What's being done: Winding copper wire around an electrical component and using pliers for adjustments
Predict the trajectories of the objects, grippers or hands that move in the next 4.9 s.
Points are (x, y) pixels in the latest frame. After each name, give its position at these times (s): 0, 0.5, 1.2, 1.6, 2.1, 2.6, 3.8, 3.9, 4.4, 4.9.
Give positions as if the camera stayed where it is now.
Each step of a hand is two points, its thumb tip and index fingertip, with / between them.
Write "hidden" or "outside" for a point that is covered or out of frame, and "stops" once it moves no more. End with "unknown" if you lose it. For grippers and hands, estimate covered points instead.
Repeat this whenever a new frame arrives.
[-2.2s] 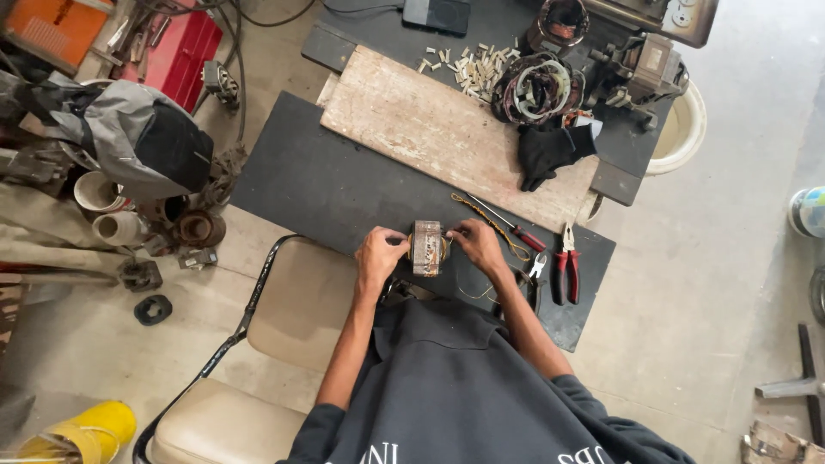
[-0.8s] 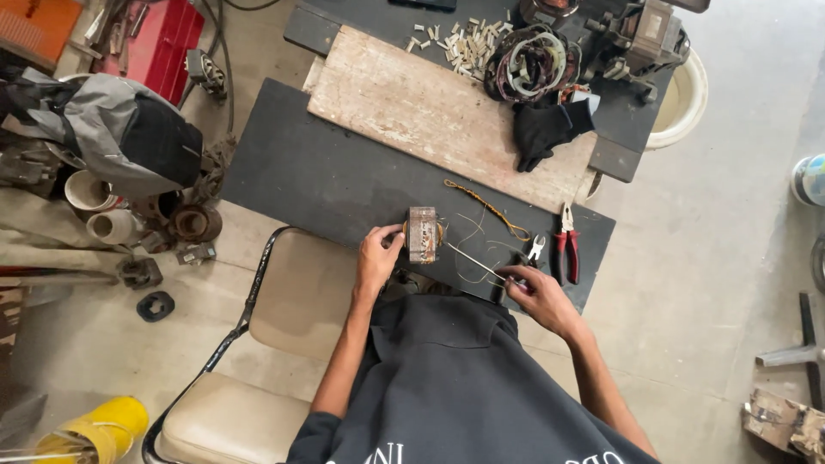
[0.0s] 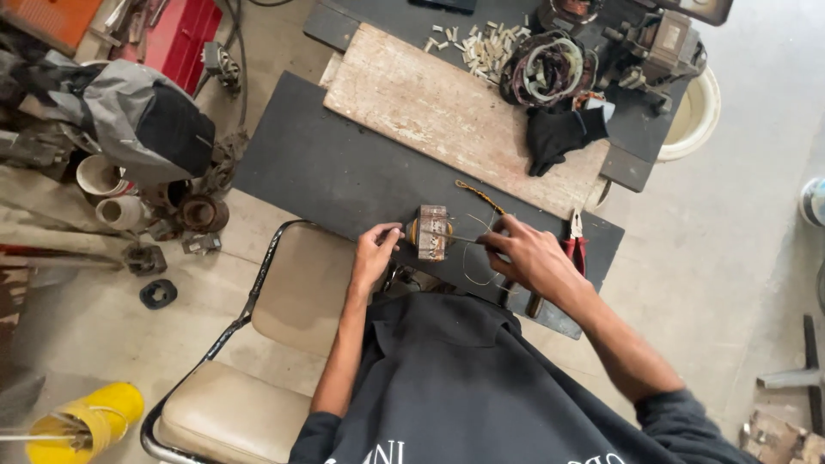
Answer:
red-handled screwdriver: (474, 242) hidden hidden hidden (449, 237) (471, 245) (532, 213) stops
thin copper wire strand: (472, 264) (472, 264) (472, 264) (472, 264) (472, 264) (472, 264) (469, 218) (478, 222) (465, 230) (472, 219)
left hand: (397, 229)/(401, 224) (380, 232)/(385, 226) (381, 228)/(385, 221) (381, 226)/(386, 219) (396, 223)/(400, 217) (405, 226)/(408, 219) (405, 244)/(403, 236) (408, 242)/(409, 235) (397, 225)/(401, 219) (401, 226)/(404, 220)
right hand: (491, 260)/(490, 251) (456, 232)/(456, 237) (440, 226)/(442, 232) (432, 232)/(433, 236) (473, 248)/(465, 246) (491, 264)/(489, 253) (457, 230)/(459, 222) (477, 222)/(475, 219) (454, 241)/(461, 226) (466, 222)/(470, 219)

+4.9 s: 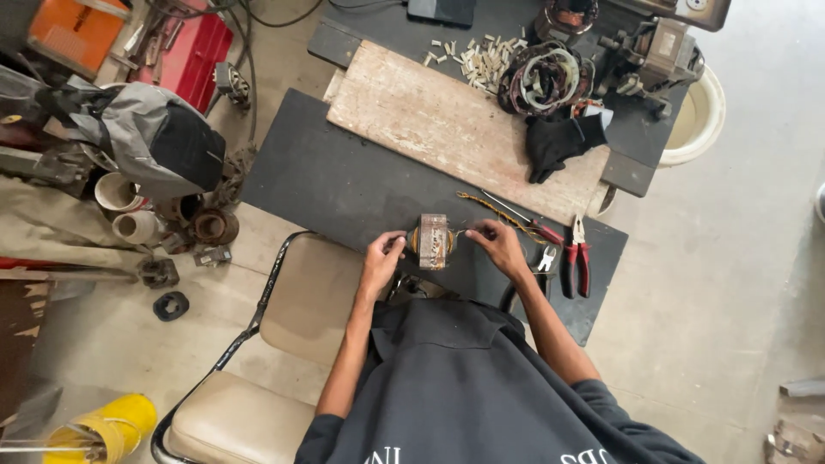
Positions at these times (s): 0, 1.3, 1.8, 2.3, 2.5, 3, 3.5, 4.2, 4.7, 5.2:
thin copper wire strand: (463, 232) (450, 232) (457, 232) (461, 233) (455, 234) (452, 233) (457, 240) (452, 236) (457, 239) (457, 248)
left hand: (401, 239)/(404, 233) (410, 232)/(408, 228) (400, 243)/(399, 241) (408, 243)/(409, 236) (399, 234)/(399, 229) (405, 242)/(403, 233) (414, 254)/(412, 247) (402, 243)/(401, 234) (406, 238)/(406, 232) (412, 252)/(408, 247)
right hand: (465, 233)/(469, 230) (451, 229)/(455, 226) (457, 232)/(461, 225) (460, 235)/(464, 229) (450, 236)/(449, 230) (449, 236)/(448, 227) (459, 238)/(461, 231) (442, 236)/(443, 228) (460, 237)/(456, 232) (456, 251)/(461, 240)

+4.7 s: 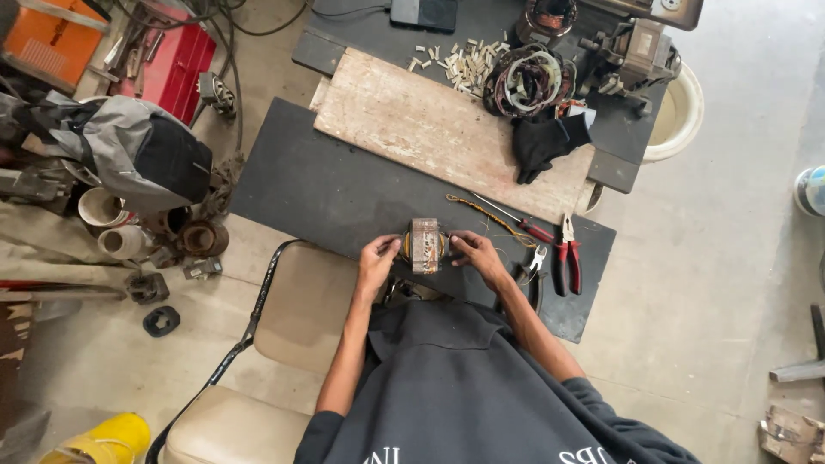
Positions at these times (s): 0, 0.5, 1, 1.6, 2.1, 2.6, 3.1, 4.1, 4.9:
thin copper wire strand: (450, 240) (449, 249) (445, 234) (451, 246) (447, 236) (454, 241) (447, 235) (451, 242) (475, 261)
left hand: (398, 240)/(398, 235) (404, 255)/(401, 250) (393, 239)/(390, 232) (405, 257)/(403, 248) (400, 242)/(395, 232) (407, 257)/(410, 253) (399, 242)/(396, 234) (398, 256)/(408, 247) (431, 243)/(434, 231)
right hand: (452, 238)/(448, 233) (448, 252)/(453, 241) (439, 235)/(441, 230) (452, 248)/(455, 238) (435, 235)/(437, 229) (451, 247)/(457, 235) (440, 236)/(440, 228) (446, 254)/(457, 224) (555, 223)/(561, 213)

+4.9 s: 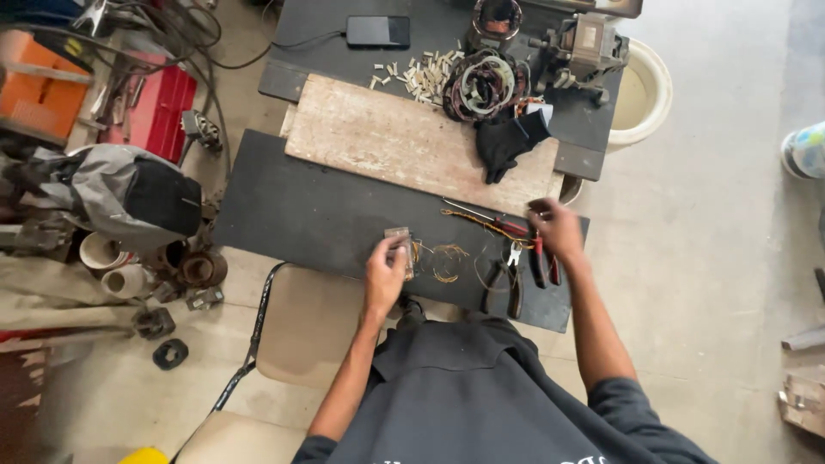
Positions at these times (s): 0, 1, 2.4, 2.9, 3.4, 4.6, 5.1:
twisted copper wire bundle: (482, 223) hidden hidden hidden outside outside outside
thin copper wire strand: (447, 262) hidden hidden hidden outside outside outside
left hand: (403, 249)/(405, 237) (564, 372)/(556, 366) outside outside outside outside outside
right hand: (524, 216)/(529, 205) (681, 258)/(682, 241) unknown

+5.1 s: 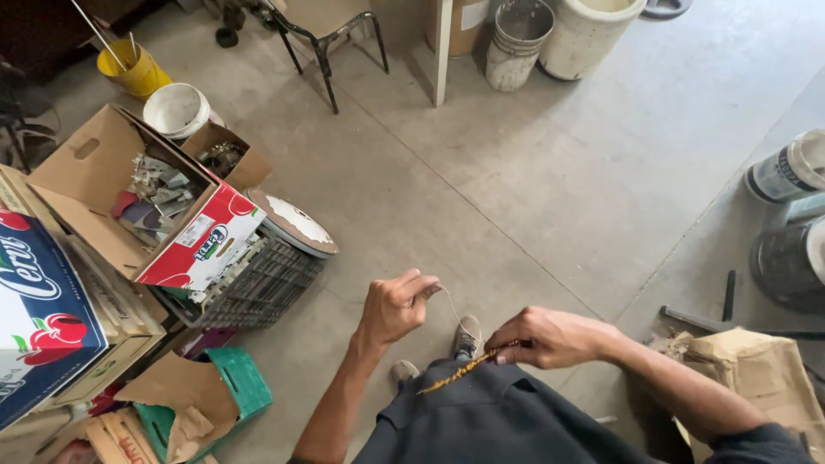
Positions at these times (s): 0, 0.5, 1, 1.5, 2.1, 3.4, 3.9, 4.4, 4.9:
twisted copper wire bundle: (467, 369) (486, 228) (468, 360) (474, 220) (476, 291) (475, 309) (487, 256) (492, 349) (489, 216)
thin copper wire strand: (450, 299) (465, 306) (461, 300) (461, 292) (370, 282) (468, 286) (470, 286) (469, 287) (474, 271)
left hand: (444, 289)/(443, 293) (456, 306)/(458, 311) (449, 287)/(454, 301) (453, 291)/(454, 312) (445, 286)/(447, 306) (459, 282)/(463, 300) (459, 287)/(460, 308) (452, 277)/(453, 294) (456, 284)/(458, 307)
right hand: (494, 339)/(491, 340) (507, 258)/(509, 262) (503, 310)/(519, 328) (498, 257)/(501, 266) (511, 292)/(505, 307) (495, 299)/(498, 312) (514, 266)/(509, 287) (514, 329)/(520, 333) (512, 244)/(500, 261)

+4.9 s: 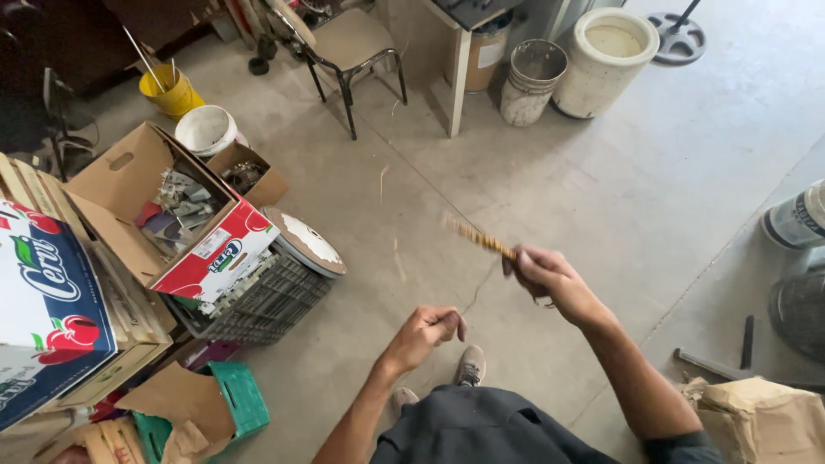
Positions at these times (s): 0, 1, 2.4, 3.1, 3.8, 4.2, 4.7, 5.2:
twisted copper wire bundle: (491, 244) (502, 226) (594, 196) (635, 215) (483, 284) (481, 354) (491, 261) (472, 359)
thin copper wire strand: (474, 296) (487, 290) (477, 272) (470, 275) (484, 313) (481, 336) (473, 308) (478, 323)
left hand: (457, 308)/(457, 332) (465, 313)/(460, 339) (388, 335)/(398, 330) (388, 340)/(389, 342) (446, 320)/(474, 323) (480, 323)/(476, 322) (463, 312)/(465, 328) (460, 320)/(469, 328)
right hand: (513, 272)/(501, 289) (516, 258)/(511, 273) (609, 214)/(604, 225) (647, 237)/(626, 249) (516, 297)/(504, 322) (492, 343)/(504, 355) (514, 285)/(519, 302) (507, 325)/(529, 349)

